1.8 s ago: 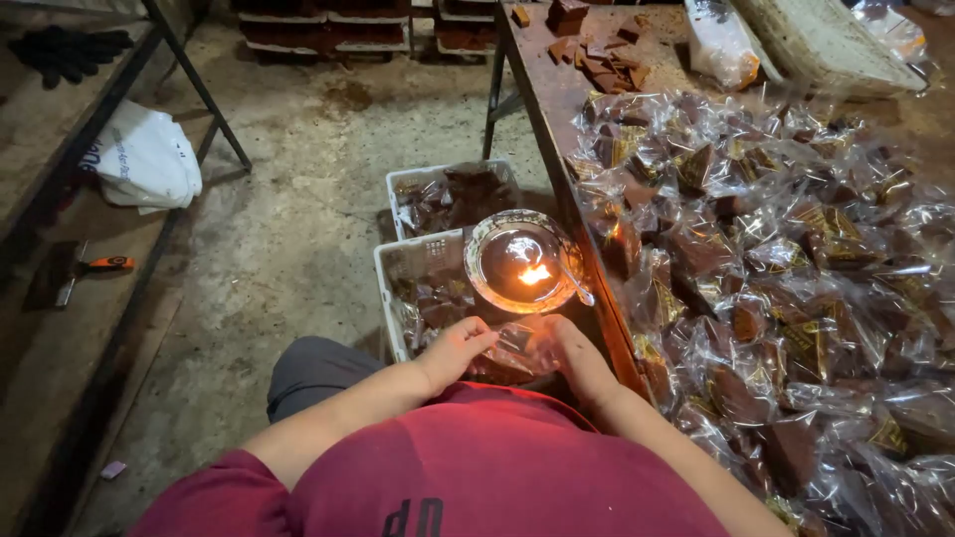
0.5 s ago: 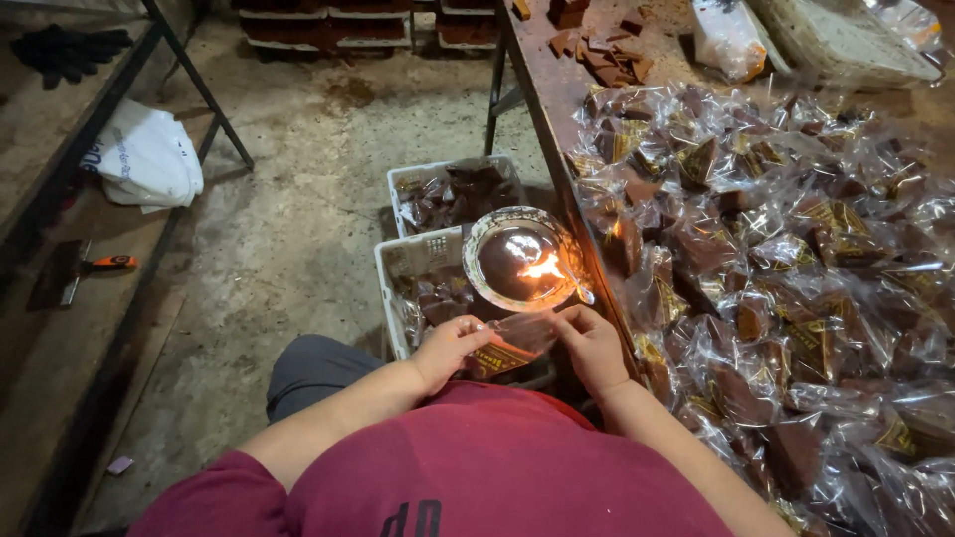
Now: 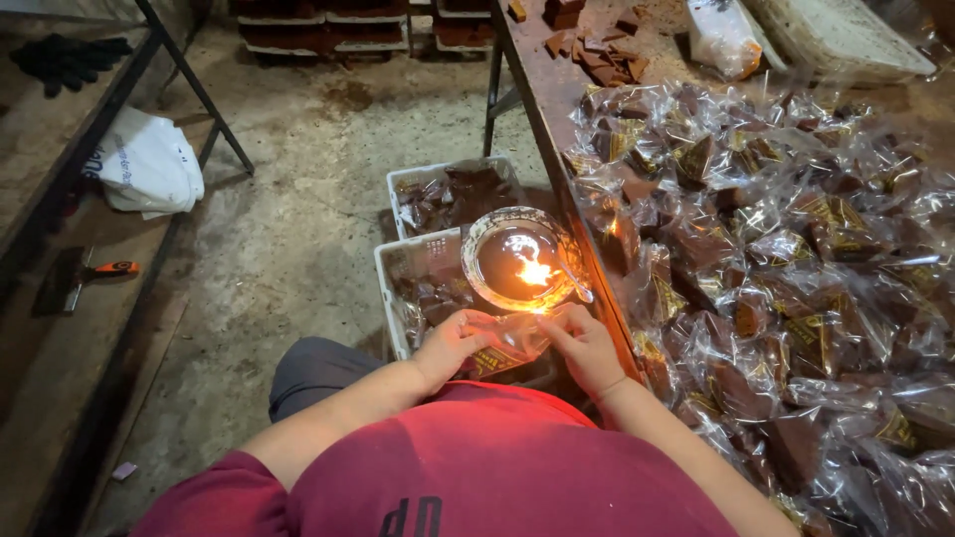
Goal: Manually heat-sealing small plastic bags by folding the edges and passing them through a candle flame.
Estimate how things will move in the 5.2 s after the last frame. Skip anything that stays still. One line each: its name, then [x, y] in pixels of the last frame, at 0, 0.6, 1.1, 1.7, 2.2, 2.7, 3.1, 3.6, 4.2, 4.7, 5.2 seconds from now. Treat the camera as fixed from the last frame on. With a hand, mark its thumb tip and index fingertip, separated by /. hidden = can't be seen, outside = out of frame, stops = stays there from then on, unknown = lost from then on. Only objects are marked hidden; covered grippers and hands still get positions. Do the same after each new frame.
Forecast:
clear bag with brown wedge: [510, 342] [515, 350] [507, 356] [505, 321] [506, 338] [474, 346] hidden hidden hidden hidden hidden
clear bag with brown wedge: [657, 291] [657, 291] [657, 291] [657, 291] [657, 291] [646, 270] [610, 270] [508, 348] [511, 357] [507, 360] [523, 347]
left hand: [495, 338]/[491, 321] [502, 341]/[501, 337] [508, 342]/[501, 334] [515, 319]/[519, 327] [507, 339]/[496, 317] [477, 327]/[451, 312] [488, 337]/[486, 327] [492, 323]/[517, 330] [510, 345]/[503, 345] [532, 387]/[535, 339] [527, 376]/[522, 347]
right hand: [538, 321]/[547, 333] [518, 349]/[559, 287] [521, 332]/[530, 349] [561, 303]/[562, 309] [535, 325]/[532, 329] [605, 290]/[616, 278] [634, 281]/[615, 293] [518, 347]/[530, 344] [529, 327]/[525, 316] [521, 333]/[526, 344] [551, 308]/[546, 305]

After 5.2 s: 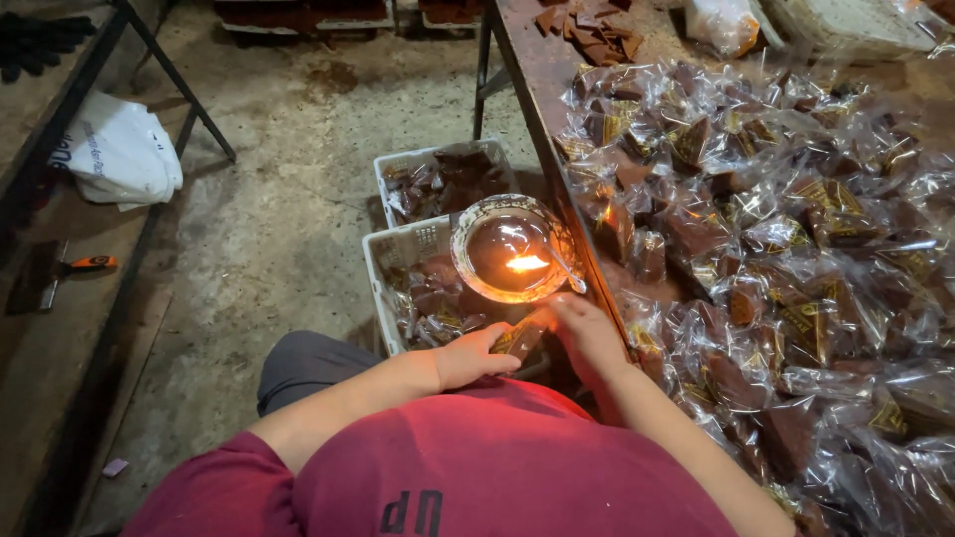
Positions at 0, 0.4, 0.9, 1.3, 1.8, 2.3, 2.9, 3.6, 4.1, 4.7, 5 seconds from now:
clear bag with brown wedge: [518, 339] [500, 305] [515, 331] [501, 347] hidden hidden hidden hidden hidden hidden hidden
clear bag with brown wedge: [743, 304] [743, 304] [743, 304] [743, 304] [752, 297] [672, 279] [488, 335] [516, 342] [512, 342] [517, 336] [504, 298]
left hand: [523, 368]/[517, 337] [504, 312]/[502, 323] [512, 337]/[512, 312] [501, 333]/[496, 312] [486, 337]/[481, 330] [496, 335]/[493, 314] [484, 332]/[478, 313] [498, 327]/[497, 330] [488, 332]/[499, 318] [529, 362]/[525, 334] [507, 316]/[507, 323]
right hand: [546, 298]/[541, 295] [577, 281]/[563, 280] [539, 299]/[536, 308] [532, 311]/[538, 325] [723, 293]/[739, 282] [712, 278]/[699, 268] [512, 336]/[515, 337] [522, 325]/[552, 269] [524, 321]/[538, 345] [523, 309]/[517, 308] [568, 280]/[561, 277]

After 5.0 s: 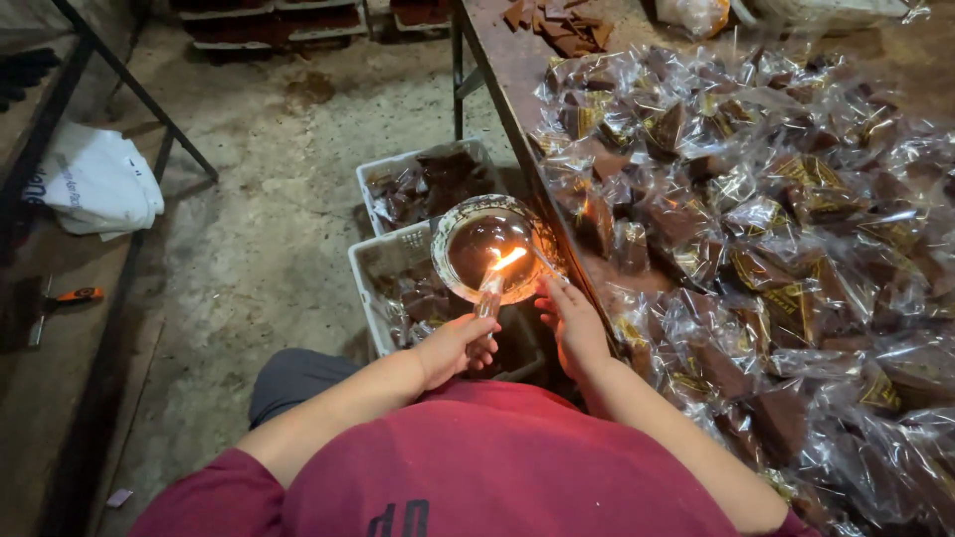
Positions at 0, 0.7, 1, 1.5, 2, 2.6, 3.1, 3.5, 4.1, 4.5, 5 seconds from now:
clear bag with brown wedge: [486, 303] [483, 342] [466, 357] hidden hidden hidden hidden hidden hidden hidden hidden
clear bag with brown wedge: [686, 318] [686, 318] [686, 318] [685, 296] [498, 312] [485, 336] [485, 351] [494, 346] [481, 310] [490, 327] [469, 344]
left hand: [493, 320]/[494, 327] [486, 342]/[473, 307] [470, 333]/[458, 318] [454, 332]/[455, 328] [483, 342]/[472, 299] [476, 331]/[473, 330] [494, 338]/[500, 328] [509, 351]/[501, 329] [481, 305]/[492, 318] [492, 327]/[488, 305] [477, 327]/[482, 328]
right hand: [550, 280]/[543, 277] [504, 332]/[503, 330] [514, 314]/[522, 325] [679, 303]/[687, 287] [502, 341]/[511, 325] [507, 308]/[503, 287] [496, 324]/[504, 335] [491, 325]/[487, 315] [528, 292]/[519, 292] [510, 305]/[507, 309] [532, 289]/[534, 294]

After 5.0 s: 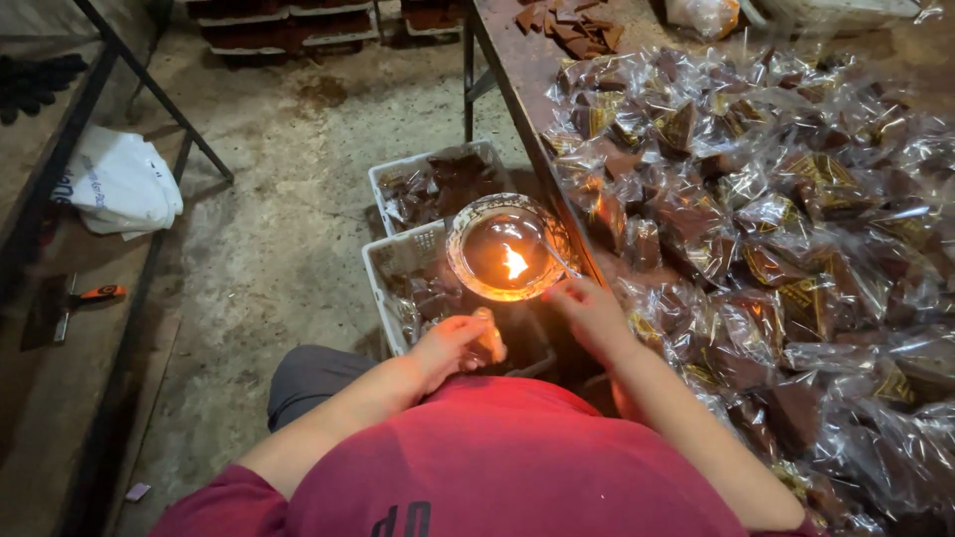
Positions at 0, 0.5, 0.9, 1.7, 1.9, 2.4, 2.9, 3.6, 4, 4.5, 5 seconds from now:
clear bag with brown wedge: hidden [688, 266] [681, 267] [503, 330] [468, 318] [494, 320] [490, 328] [477, 321] [481, 328] [484, 335] [486, 335]
left hand: [492, 322]/[495, 323] [480, 331]/[475, 326] [474, 331]/[471, 326] [496, 346]/[496, 306] [489, 331]/[488, 298] [490, 334]/[479, 298] [498, 339]/[488, 308] [465, 310]/[468, 294] [464, 307]/[469, 306] [474, 319]/[474, 317] [474, 320]/[477, 305]
right hand: [546, 283]/[548, 289] [660, 273]/[690, 257] [656, 282]/[700, 241] [501, 354]/[507, 322] [510, 322]/[523, 276] [499, 325]/[509, 319] [484, 337]/[491, 312] [506, 325]/[510, 322] [500, 328]/[508, 332] [501, 333]/[506, 329] [508, 317]/[509, 325]

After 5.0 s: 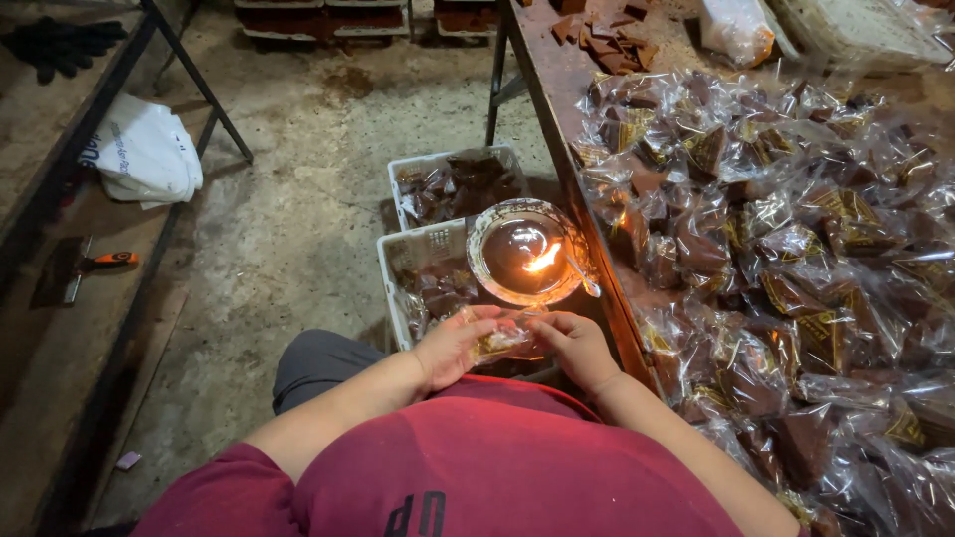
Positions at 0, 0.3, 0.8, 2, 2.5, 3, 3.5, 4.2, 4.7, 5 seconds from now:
clear bag with brown wedge: [506, 339] [501, 342] [508, 349] [517, 319] [529, 320] [502, 354] hidden hidden hidden hidden
clear bag with brown wedge: hidden hidden hidden hidden hidden [657, 319] [650, 305] [523, 336] [525, 354] [506, 350]
left hand: [496, 323]/[500, 308] [489, 322]/[504, 309] [504, 333]/[501, 333] [524, 323]/[525, 332] [527, 331]/[528, 344] [506, 334]/[495, 320] [495, 337]/[488, 330] [510, 357]/[508, 316] [516, 361]/[519, 336] [509, 332]/[504, 333]
right hand: [530, 323]/[529, 331] [520, 340]/[515, 343] [523, 336]/[552, 285] [589, 285]/[577, 283] [548, 305]/[543, 304] [528, 331]/[535, 335] [645, 301]/[647, 298] [539, 326]/[561, 278] [540, 322]/[547, 285] [534, 349]/[530, 341]

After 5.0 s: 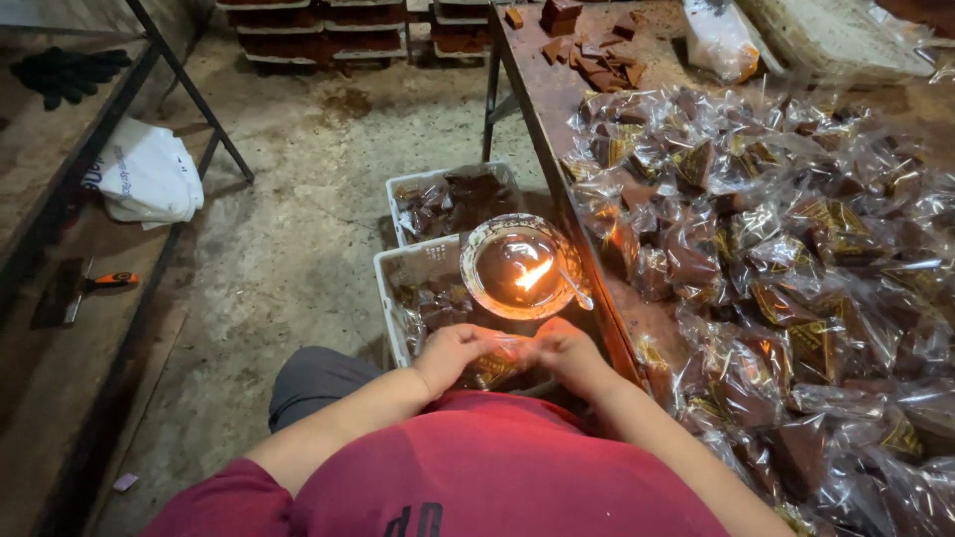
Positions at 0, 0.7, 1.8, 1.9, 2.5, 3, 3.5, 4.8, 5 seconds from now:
clear bag with brown wedge: [501, 359] [515, 345] [505, 334] [507, 339] [457, 346] stops
clear bag with brown wedge: [810, 346] [810, 346] [810, 346] [810, 346] [810, 346] [810, 346] [797, 325] [815, 318] [736, 281]
left hand: [505, 341]/[499, 343] [531, 364]/[514, 342] [503, 334]/[491, 308] [515, 343]/[496, 310] [441, 330]/[433, 323] [422, 393]/[422, 381] [414, 381]/[416, 373] [415, 381]/[414, 372] [437, 334]/[416, 300]
right hand: [530, 358]/[525, 351] [530, 328]/[536, 313] [535, 321]/[532, 331] [510, 336]/[515, 351] [615, 291]/[618, 277] [723, 297]/[747, 296] [749, 330]/[798, 327] [792, 309]/[843, 310] [718, 296]/[733, 276]

